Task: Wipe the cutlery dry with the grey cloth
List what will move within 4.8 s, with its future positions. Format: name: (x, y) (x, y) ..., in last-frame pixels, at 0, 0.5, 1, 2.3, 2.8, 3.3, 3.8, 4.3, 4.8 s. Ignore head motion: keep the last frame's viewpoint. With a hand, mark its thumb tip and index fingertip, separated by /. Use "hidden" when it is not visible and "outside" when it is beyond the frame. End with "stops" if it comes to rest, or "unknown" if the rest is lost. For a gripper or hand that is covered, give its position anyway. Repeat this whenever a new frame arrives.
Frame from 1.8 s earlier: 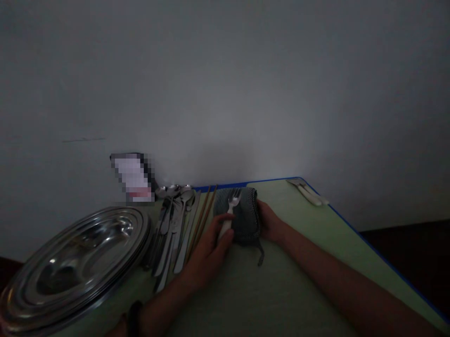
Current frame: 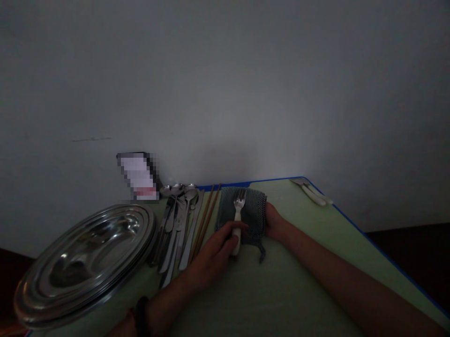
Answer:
left hand: (237, 235)/(248, 229) (242, 234)/(245, 236) (244, 240)/(243, 223) (241, 233)/(239, 216) (237, 226)/(244, 229) (238, 228)/(241, 234) (238, 237)/(237, 249) (238, 237)/(238, 252) (245, 241)/(245, 254)
right hand: (247, 202)/(238, 206) (239, 207)/(238, 194) (247, 195)/(243, 193) (244, 198)/(239, 199) (247, 191)/(239, 195) (253, 191)/(242, 193) (239, 202)/(238, 196) (254, 187)/(240, 193) (242, 200)/(235, 202)

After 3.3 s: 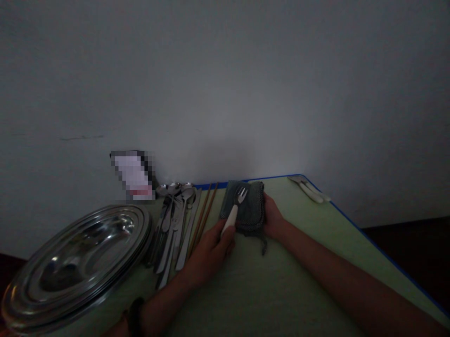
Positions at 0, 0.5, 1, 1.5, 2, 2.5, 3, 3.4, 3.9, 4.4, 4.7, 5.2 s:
white-handled fork: (233, 213) (232, 221) (234, 217) (235, 223) (239, 215) (242, 218) (238, 215) (239, 210) (237, 209) (238, 215) (235, 212) (239, 215)
grey cloth: (244, 206) (237, 211) (241, 205) (237, 214) (241, 208) (240, 210) (240, 212) (241, 208) (240, 214) (238, 209) stops
left hand: (235, 227)/(239, 233) (235, 236)/(235, 248) (236, 236)/(236, 251) (243, 240)/(243, 253) (241, 235)/(240, 241) (248, 249)/(242, 261) (242, 239)/(242, 250) (240, 234)/(239, 246) (243, 236)/(242, 246) (243, 242)/(241, 257) (243, 238)/(242, 243) (245, 240)/(243, 254)
right hand: (251, 190)/(239, 192) (237, 201)/(235, 195) (251, 185)/(238, 191) (239, 199)/(233, 200) (247, 189)/(232, 193) (243, 191)/(232, 198) (238, 202)/(234, 198) (248, 191)/(235, 194) (245, 198)/(234, 197) (245, 192)/(240, 191) (241, 195)/(233, 196) (240, 199)/(237, 193)

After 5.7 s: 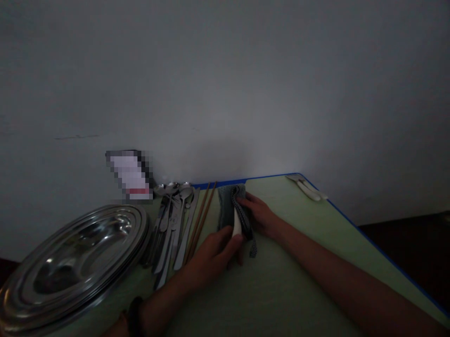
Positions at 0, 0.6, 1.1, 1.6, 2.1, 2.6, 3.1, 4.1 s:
grey cloth: (235, 210) (238, 207) (236, 210) (237, 208) (239, 204) (237, 210) (249, 202) (247, 202)
left hand: (242, 235)/(241, 251) (245, 245)/(241, 250) (240, 235)/(233, 261) (230, 224)/(234, 253) (235, 226)/(235, 258) (244, 247)/(235, 265) (236, 229)/(234, 255) (231, 224)/(237, 241)
right hand: (237, 199)/(234, 195) (243, 193)/(234, 197) (236, 197)/(231, 195) (242, 191)/(230, 194) (243, 190)/(233, 193) (239, 191)/(232, 199) (252, 184)/(238, 186) (250, 187)/(237, 189)

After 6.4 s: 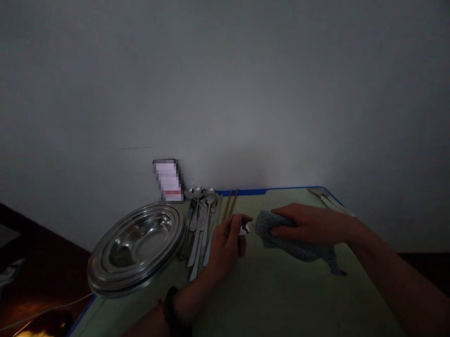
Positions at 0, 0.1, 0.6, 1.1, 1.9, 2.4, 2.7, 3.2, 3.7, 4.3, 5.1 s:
white-handled fork: (251, 227) (246, 219) (238, 194) (258, 210) (262, 192) (258, 197) (263, 196) (248, 203) (250, 193) (250, 201) (253, 204)
grey cloth: (292, 237) (284, 228) (267, 207) (290, 229) (301, 202) (282, 212) (296, 208) (275, 225) (284, 200) (282, 227) (284, 216)
left hand: (242, 214)/(250, 222) (236, 204)/(245, 213) (231, 197)/(225, 212) (245, 209)/(239, 227) (234, 204)/(237, 179) (246, 212)/(251, 189) (238, 196)/(234, 191) (241, 205)/(228, 221) (226, 191)/(225, 202) (233, 201)/(229, 215) (231, 206)/(233, 207)
right hand: (273, 233)/(269, 233) (263, 224)/(261, 226) (250, 206)/(247, 207) (273, 227)/(264, 228) (288, 200)/(275, 204) (268, 212)/(260, 212) (280, 208)/(268, 207) (255, 224)/(250, 222) (273, 187)/(268, 200) (256, 215)/(251, 213) (263, 211)/(256, 204)

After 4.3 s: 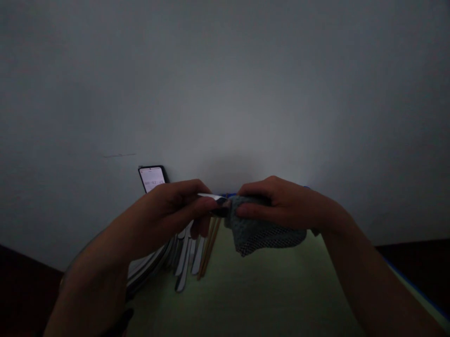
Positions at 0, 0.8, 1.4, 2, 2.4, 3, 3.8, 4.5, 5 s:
white-handled fork: (233, 203) (238, 207) (235, 203) (235, 209) (237, 211) (239, 221) (247, 226) (254, 224) (249, 220)
grey cloth: (264, 227) (268, 217) (270, 226) (252, 235) (257, 239) (259, 212) (253, 219) (255, 216) (245, 212)
left hand: (216, 204)/(213, 218) (216, 210)/(219, 211) (220, 200)/(223, 194) (230, 200)/(231, 202) (230, 197)/(228, 200) (240, 214)/(243, 224) (254, 229)/(256, 242) (260, 236)/(264, 242) (258, 233)/(256, 252)
right hand: (238, 216)/(236, 215) (247, 213)/(243, 207) (242, 216)/(243, 214) (240, 213)/(236, 223) (249, 215)/(241, 223) (264, 198)/(254, 201) (256, 204)/(245, 207) (266, 196)/(250, 203) (253, 206)/(248, 206)

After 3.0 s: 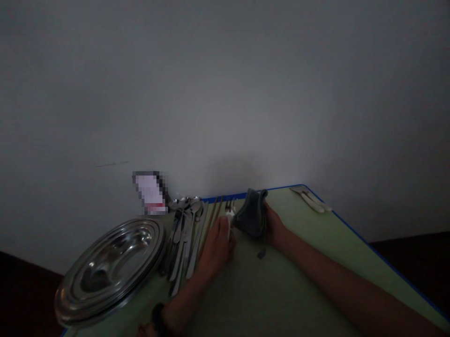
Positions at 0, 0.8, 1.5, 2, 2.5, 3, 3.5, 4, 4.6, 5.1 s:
white-handled fork: (229, 225) (239, 229) (246, 227) (241, 223) (245, 231) (244, 232) (247, 224) (242, 215) (238, 211) (244, 217)
grey cloth: (252, 213) (244, 221) (247, 218) (237, 215) (245, 219) (244, 217) (250, 211) (248, 207) (256, 202) (243, 217)
left hand: (229, 217)/(233, 227) (245, 232)/(249, 245) (250, 239)/(255, 245) (249, 236)/(247, 255) (251, 244)/(253, 258) (251, 242)/(246, 262) (247, 237)/(249, 253) (243, 232)/(248, 245) (238, 228)/(243, 239) (246, 232)/(249, 249)
right hand: (257, 199)/(247, 203) (247, 206)/(237, 210) (258, 198)/(242, 205) (245, 209)/(240, 208) (248, 204)/(242, 213) (245, 207)/(243, 204) (259, 196)/(249, 204) (252, 208)/(249, 210) (248, 213)/(249, 209) (251, 209)/(244, 213)

